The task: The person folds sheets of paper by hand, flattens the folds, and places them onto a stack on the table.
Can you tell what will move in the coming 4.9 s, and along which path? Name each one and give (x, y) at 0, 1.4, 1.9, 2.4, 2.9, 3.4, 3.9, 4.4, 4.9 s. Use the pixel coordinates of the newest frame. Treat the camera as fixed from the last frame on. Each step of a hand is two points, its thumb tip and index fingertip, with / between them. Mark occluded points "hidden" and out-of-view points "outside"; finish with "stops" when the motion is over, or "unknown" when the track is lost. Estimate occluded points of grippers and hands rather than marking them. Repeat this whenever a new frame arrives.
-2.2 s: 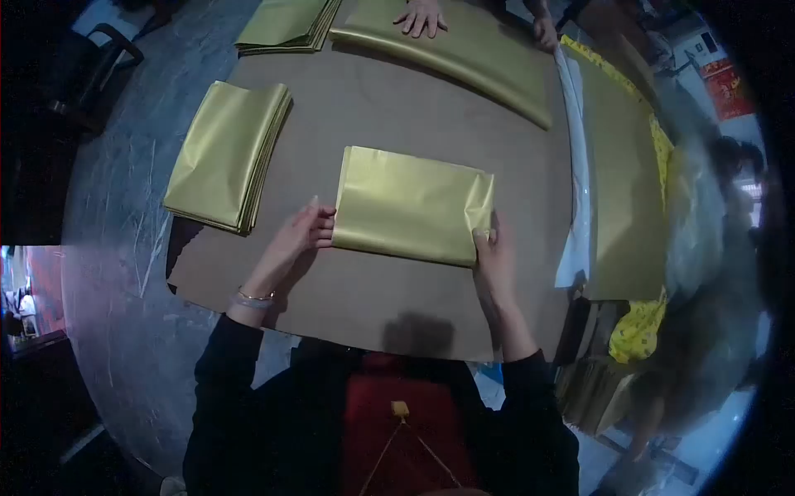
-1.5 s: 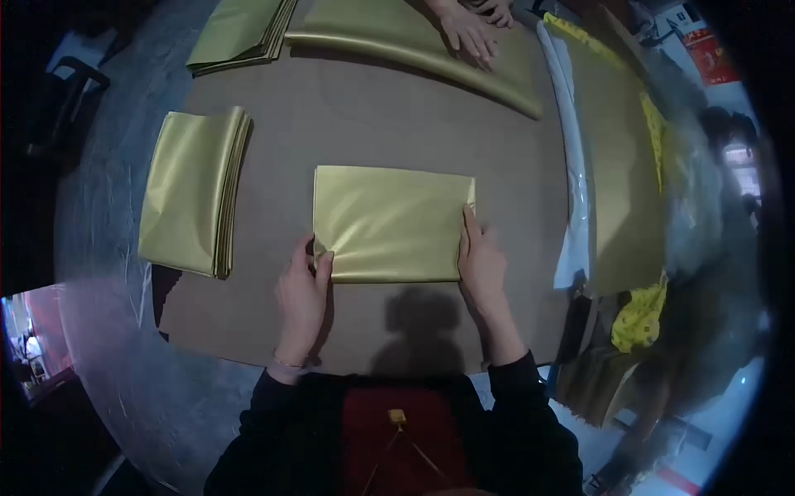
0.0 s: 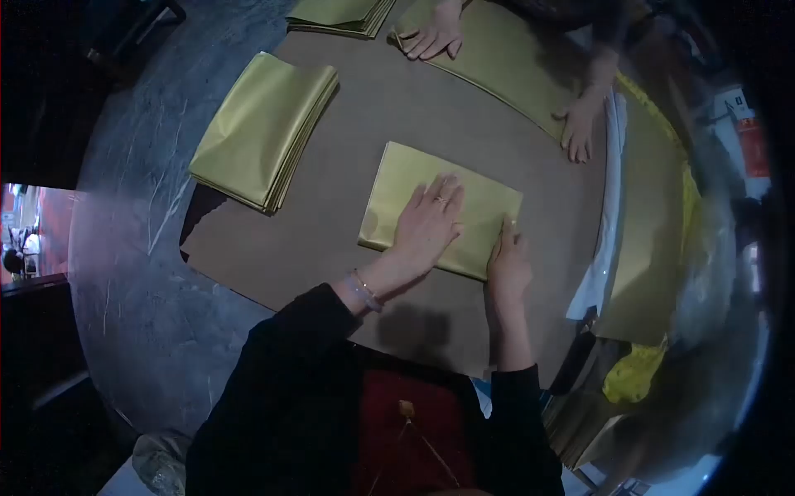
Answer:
left hand: (459, 226)/(460, 189) (471, 208)/(475, 174) (471, 206)/(475, 173) (471, 205)/(472, 171) (470, 203)/(461, 163) (484, 205)/(481, 171) (484, 205)/(480, 172) (483, 206)/(481, 172) (468, 196)/(453, 156)
right hand: (498, 244)/(508, 215) (501, 247)/(509, 218) (502, 241)/(509, 216) (494, 218)/(503, 191) (495, 212)/(507, 188) (492, 214)/(505, 189) (492, 212)/(504, 188) (493, 213)/(505, 189) (496, 211)/(511, 187)

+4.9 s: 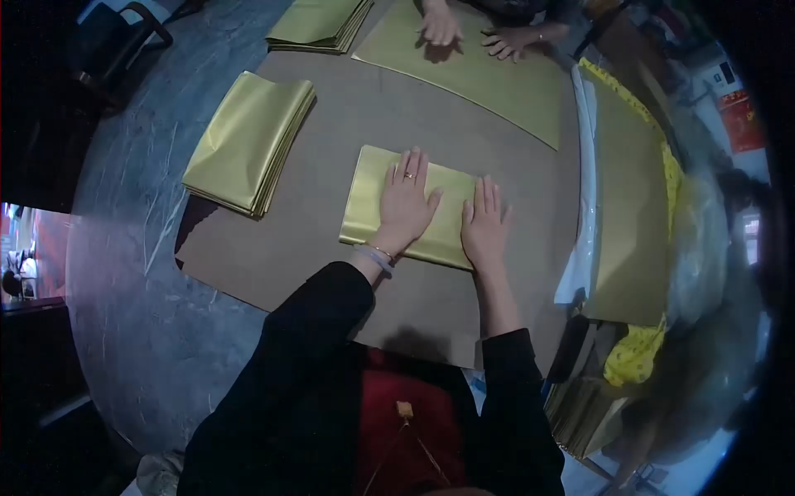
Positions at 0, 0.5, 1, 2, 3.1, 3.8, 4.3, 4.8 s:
small folded gold paper: (416, 207) (420, 191) (427, 208) stops
left hand: (439, 190)/(422, 155) (401, 155)/(371, 126) (405, 169)/(372, 137) (411, 235)/(416, 191) (403, 219)/(404, 180) (406, 221)/(406, 179) (404, 220)/(406, 180) (400, 220)/(399, 178)
right hand: (469, 204)/(482, 180) (471, 189)/(485, 167) (419, 183)/(427, 157) (469, 192)/(487, 170) (452, 211)/(469, 192) (494, 267)/(486, 268) (484, 261)/(480, 276) (476, 265)/(481, 265)

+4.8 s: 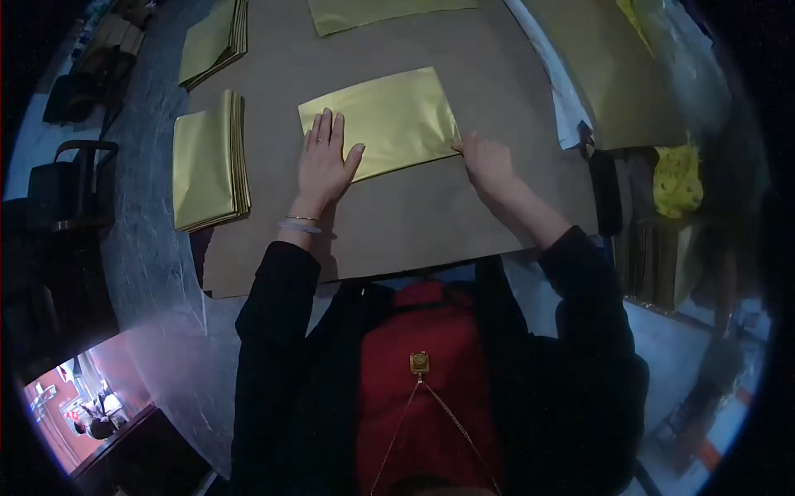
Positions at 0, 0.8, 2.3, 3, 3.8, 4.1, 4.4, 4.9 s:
small folded gold paper: (380, 125) (379, 126) (378, 123) (293, 118) (212, 161) (210, 162) (205, 165) (194, 169)
left hand: (360, 147)/(339, 115) (358, 146)/(337, 115) (353, 168)/(309, 161) (246, 137)/(241, 130) (183, 176)/(180, 172) (178, 175)/(175, 172) (166, 180)/(162, 177) (535, 130)/(549, 115)
right hand: (460, 150)/(466, 149) (381, 145)/(382, 110) (413, 88)/(413, 62) (349, 152)/(357, 157) (233, 180)/(254, 183) (230, 193)/(250, 190) (254, 208)/(263, 204) (599, 186)/(603, 185)

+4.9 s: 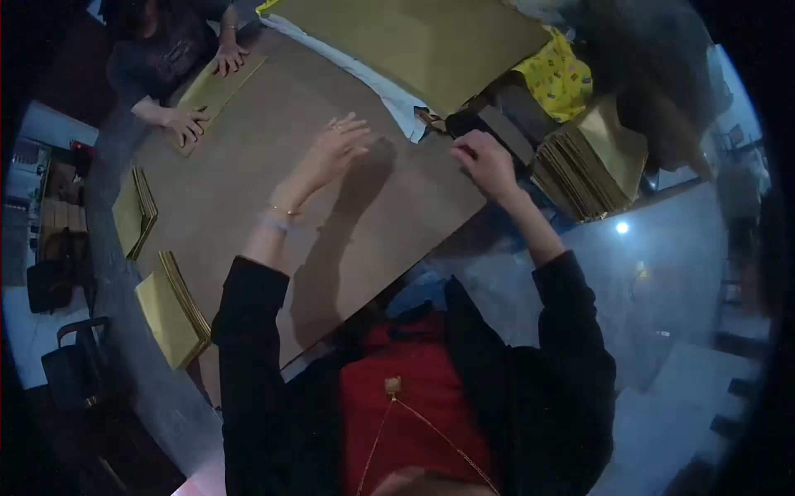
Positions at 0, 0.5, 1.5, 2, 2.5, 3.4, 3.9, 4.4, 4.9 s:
left hand: (362, 152)/(367, 130) (419, 95)/(436, 83) (416, 98)/(433, 81) (422, 94)/(435, 79) (421, 91)/(431, 87) (428, 70)/(423, 75) stops
right hand: (454, 151)/(459, 147) (459, 113)/(449, 91) (461, 111)/(449, 91) (461, 107)/(451, 93) (460, 106)/(456, 98) (460, 115)/(450, 95) (462, 110)/(450, 96) stops

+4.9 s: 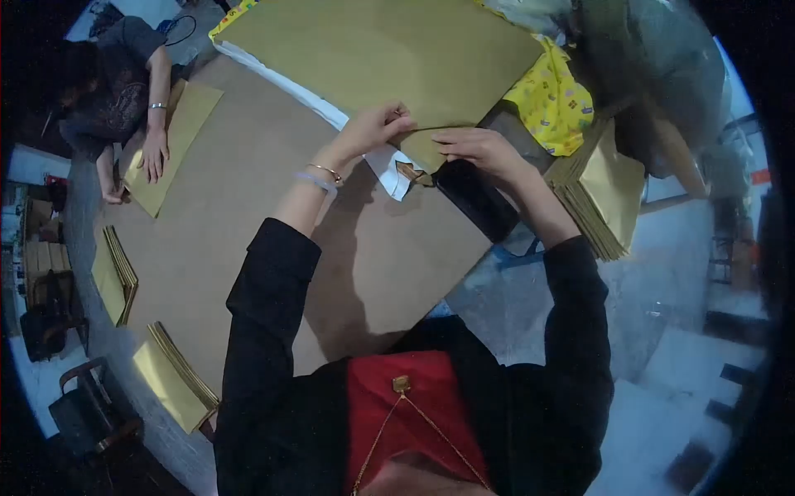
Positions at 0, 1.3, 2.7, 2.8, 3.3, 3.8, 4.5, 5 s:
large gold paper sheet: (385, 57) (385, 57) (390, 58) (391, 56) (386, 54) (393, 39) outside (190, 48)
left hand: (411, 122)/(405, 121) (413, 122)/(413, 124) (408, 126)/(406, 126) (410, 124)/(409, 125) (412, 141)/(415, 126) (409, 132)/(423, 118) (340, 31)/(346, 18) unknown
right hand: (454, 158)/(442, 149) (453, 159)/(451, 142) (454, 161)/(438, 149) (453, 157)/(439, 147) (446, 128)/(449, 121) (457, 130)/(454, 117) (498, 125)/(532, 98) (520, 42)/(542, 10)

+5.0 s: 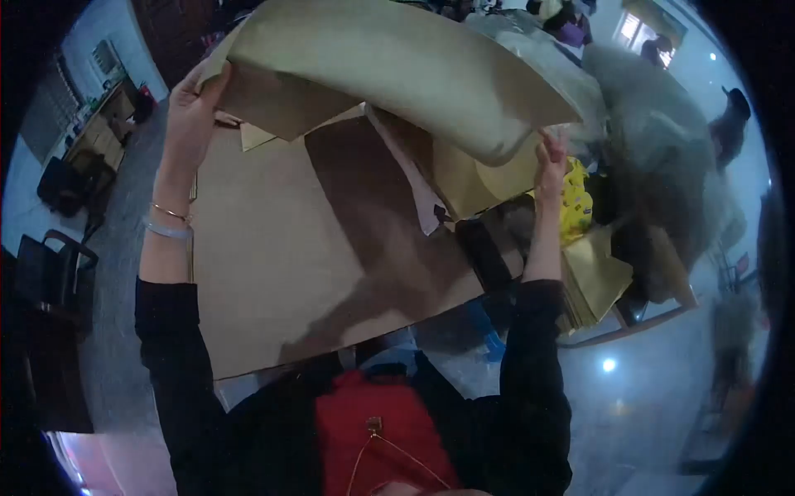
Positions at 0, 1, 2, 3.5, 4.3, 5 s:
large gold paper sheet: (391, 74) (202, 328) (224, 256) (269, 196) (268, 224) (281, 239)
left hand: (221, 74)/(233, 58) (42, 326)/(41, 297) (44, 196)/(45, 183) (182, 170)/(181, 166) (192, 276)/(198, 258) (202, 298)/(211, 285)
right hand: (536, 144)/(559, 127) (380, 290)/(391, 291) outside (334, 84)/(336, 86) (388, 177)/(380, 174) (389, 203)/(391, 201)

